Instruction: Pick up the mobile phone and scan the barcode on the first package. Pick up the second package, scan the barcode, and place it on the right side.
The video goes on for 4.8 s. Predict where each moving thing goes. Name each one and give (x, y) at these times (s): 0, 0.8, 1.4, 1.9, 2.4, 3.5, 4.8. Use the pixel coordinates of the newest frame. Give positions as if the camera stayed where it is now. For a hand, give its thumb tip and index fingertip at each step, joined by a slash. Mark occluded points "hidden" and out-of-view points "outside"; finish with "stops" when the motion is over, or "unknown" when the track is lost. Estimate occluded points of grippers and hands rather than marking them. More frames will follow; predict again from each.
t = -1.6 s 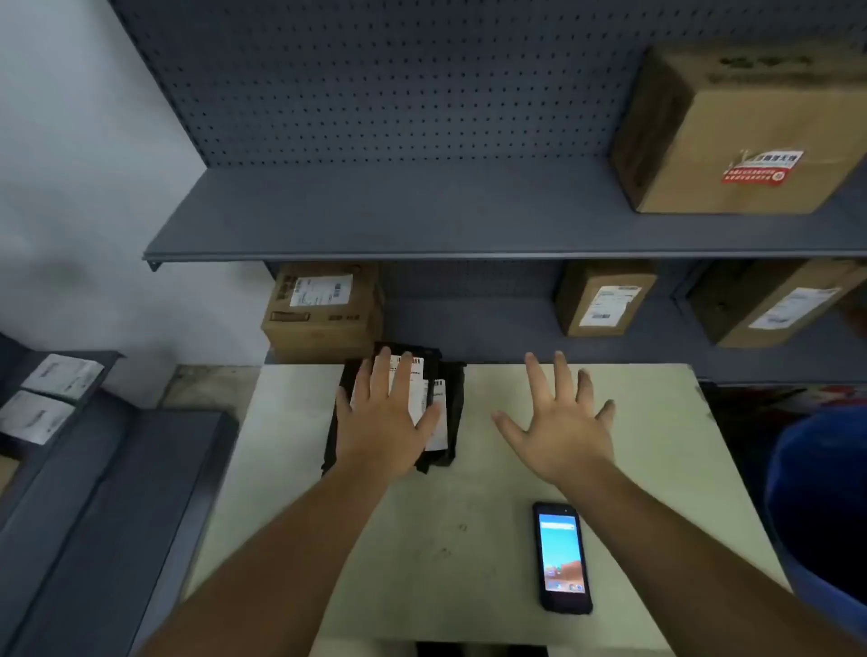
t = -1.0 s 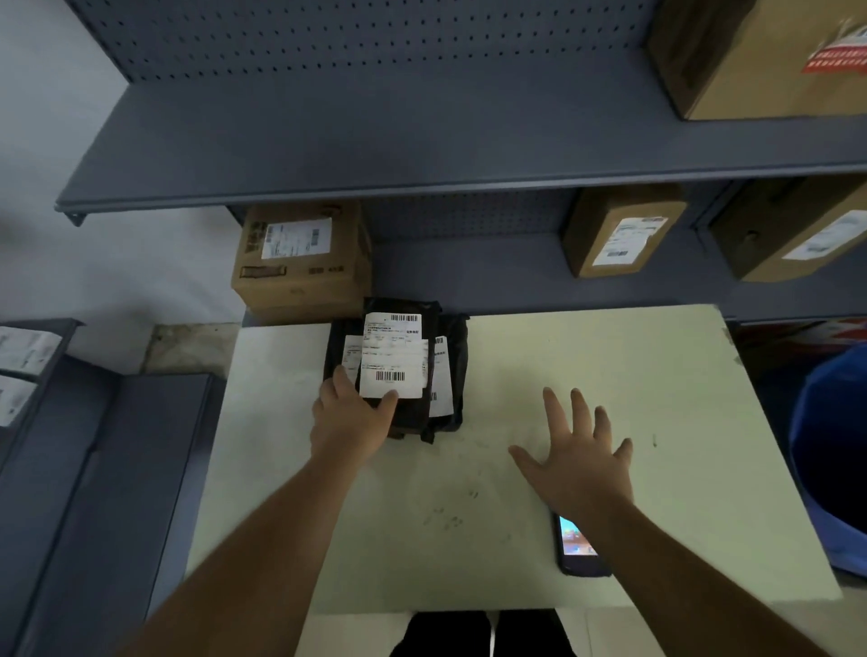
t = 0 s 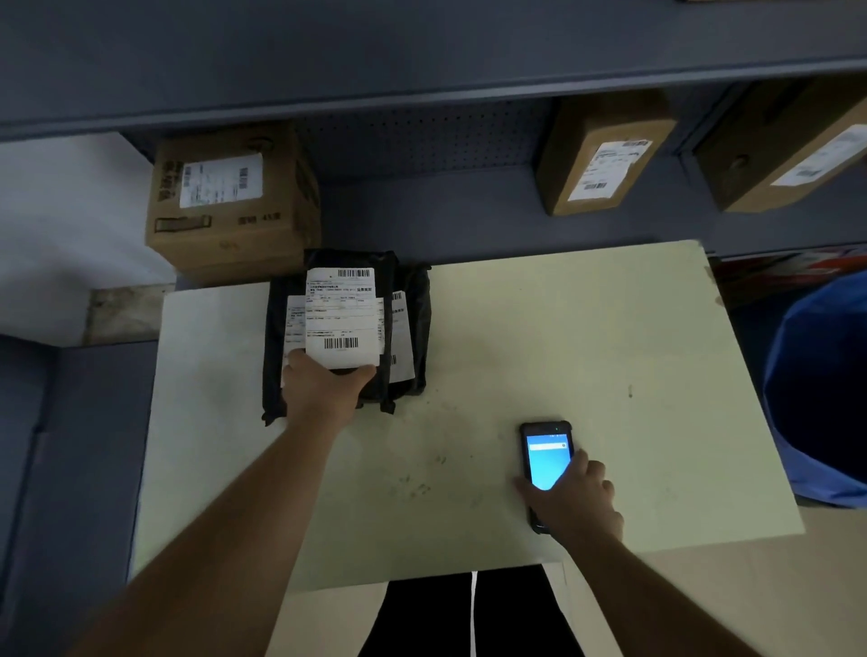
black mobile phone: (550, 474) (550, 462) (521, 401) (489, 387) (476, 393) (671, 375) (622, 372)
black package with white label: (348, 326) (370, 330) (377, 317) (376, 283) (365, 278) (538, 306) (588, 315)
left hand: (372, 368)/(309, 355) (384, 369)/(309, 342) (384, 356)/(356, 346) (378, 352)/(341, 318) (371, 351)/(330, 312) (547, 355)/(531, 345) (523, 336)/(501, 322)
right hand: (517, 476)/(576, 459) (528, 495)/(569, 453) (522, 448)/(536, 392) (475, 432)/(501, 385) (464, 436)/(487, 393) (645, 411)/(663, 378) (612, 406)/(616, 363)

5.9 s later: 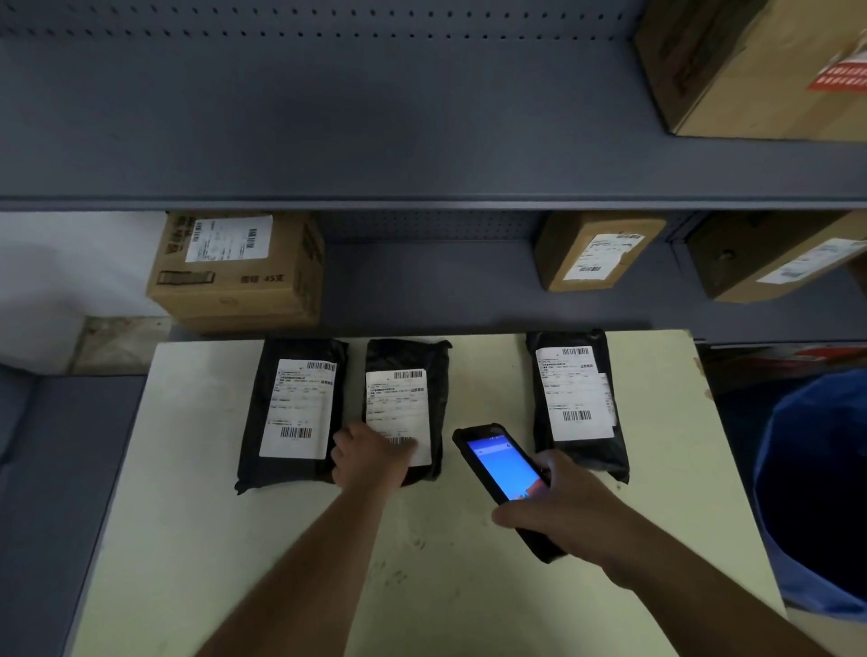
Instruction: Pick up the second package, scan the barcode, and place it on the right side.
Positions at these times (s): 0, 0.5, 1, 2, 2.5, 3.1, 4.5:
black mobile phone: (511, 481) (524, 467) (547, 462) (500, 482) (484, 475) (510, 467) (611, 484)
black package with white label: (404, 410) (419, 411) (437, 417) (399, 352) (387, 350) (413, 369) (502, 401)
left hand: (415, 443)/(356, 425) (438, 434)/(381, 423) (429, 419)/(419, 423) (392, 375)/(371, 357) (382, 372)/(356, 354) (402, 384)/(391, 373) (489, 407)/(477, 396)
right hand: (493, 512)/(518, 458) (514, 504)/(536, 452) (546, 509)/(565, 465) (500, 525)/(533, 488) (483, 521)/(508, 468) (508, 513)/(531, 459) (614, 529)/(622, 468)

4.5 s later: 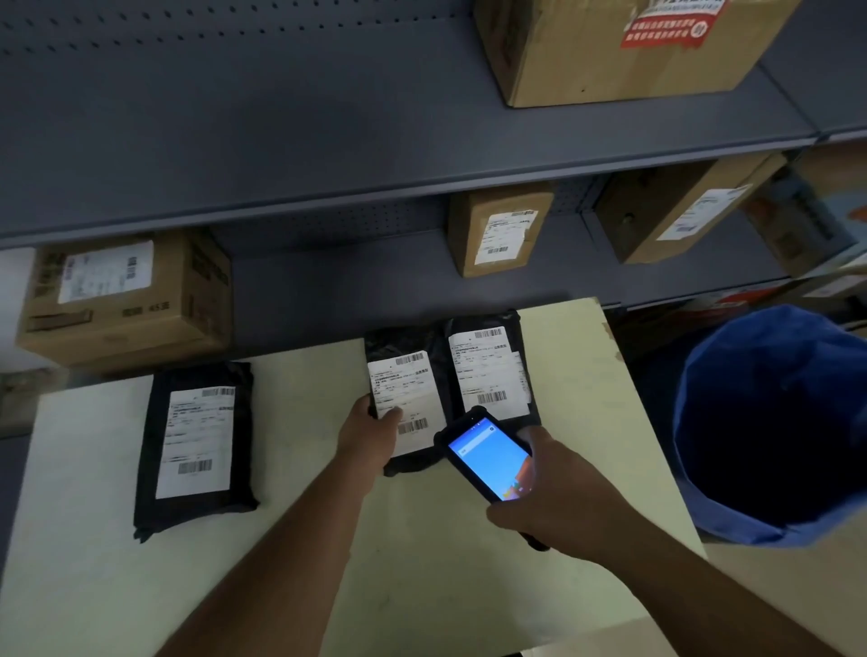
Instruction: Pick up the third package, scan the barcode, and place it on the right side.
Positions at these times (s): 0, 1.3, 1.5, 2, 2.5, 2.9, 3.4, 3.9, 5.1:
black mobile phone: (496, 467) (267, 488) (264, 484) (263, 482) (293, 499) (313, 498) (335, 490) (347, 500) (375, 498)
black package with white label: (195, 447) (207, 440) (210, 440) (216, 439) (240, 436) (254, 441) (252, 415) (252, 391) (270, 390)
left hand: (394, 406)/(385, 396) (176, 445)/(149, 452) (195, 432)/(164, 447) (216, 429)/(162, 445) (230, 427)/(174, 437) (243, 436)/(223, 439) (233, 417)/(205, 405) (242, 405)/(208, 386) (264, 403)/(229, 388)
right hand: (496, 513)/(509, 448) (259, 534)/(291, 469) (255, 528)/(288, 467) (254, 525)/(289, 469) (291, 545)/(320, 489) (311, 546)/(339, 494) (329, 540)/(363, 471) (340, 544)/(376, 468) (371, 542)/(399, 482)

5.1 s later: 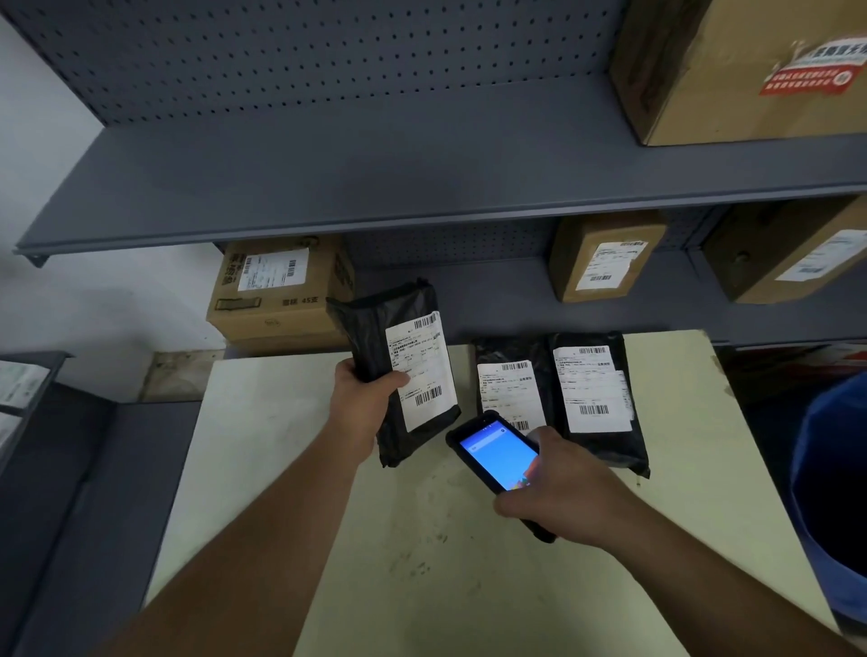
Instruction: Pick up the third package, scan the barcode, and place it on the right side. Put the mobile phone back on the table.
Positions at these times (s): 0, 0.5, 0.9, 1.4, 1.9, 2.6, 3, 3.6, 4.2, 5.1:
black mobile phone: (504, 465) (554, 451) (609, 442) (659, 437) (653, 437) (577, 455) (519, 477) (501, 541) (529, 549) (532, 563)
black package with white label: (405, 371) (454, 373) (510, 380) (563, 386) stops
left hand: (406, 378)/(377, 363) (453, 369)/(433, 358) (510, 366)/(502, 364) (559, 370)/(558, 374) (553, 370)/(551, 372) (496, 386)/(465, 366) (436, 433)/(416, 404) (409, 482)/(393, 450) (414, 505)/(403, 470) (413, 505)/(402, 472)
right hand: (502, 499)/(523, 456) (546, 491)/(565, 455) (597, 484)/(615, 455) (645, 479)/(657, 447) (644, 481)/(652, 448) (565, 496)/(592, 470) (507, 511)/(536, 475) (482, 577)/(527, 526) (505, 576)/(556, 540) (509, 593)/(557, 571)

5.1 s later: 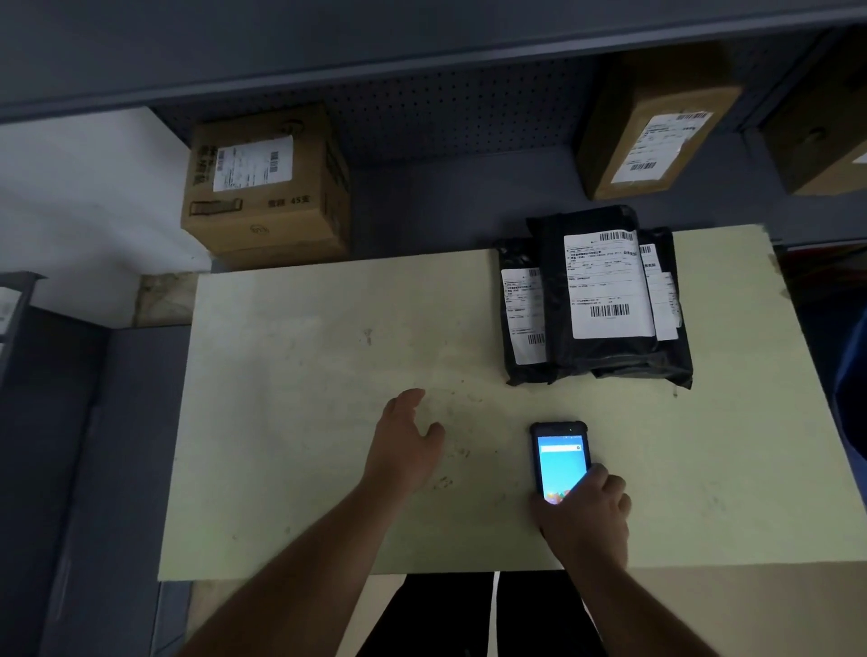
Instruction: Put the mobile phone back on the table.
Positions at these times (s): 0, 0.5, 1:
black mobile phone: (562, 475) (560, 484) (587, 517)
left hand: (433, 422)/(419, 389) (434, 411)/(422, 374) (441, 358)/(417, 315)
right hand: (536, 504)/(585, 482) (535, 444)/(570, 416) (527, 326)/(556, 286)

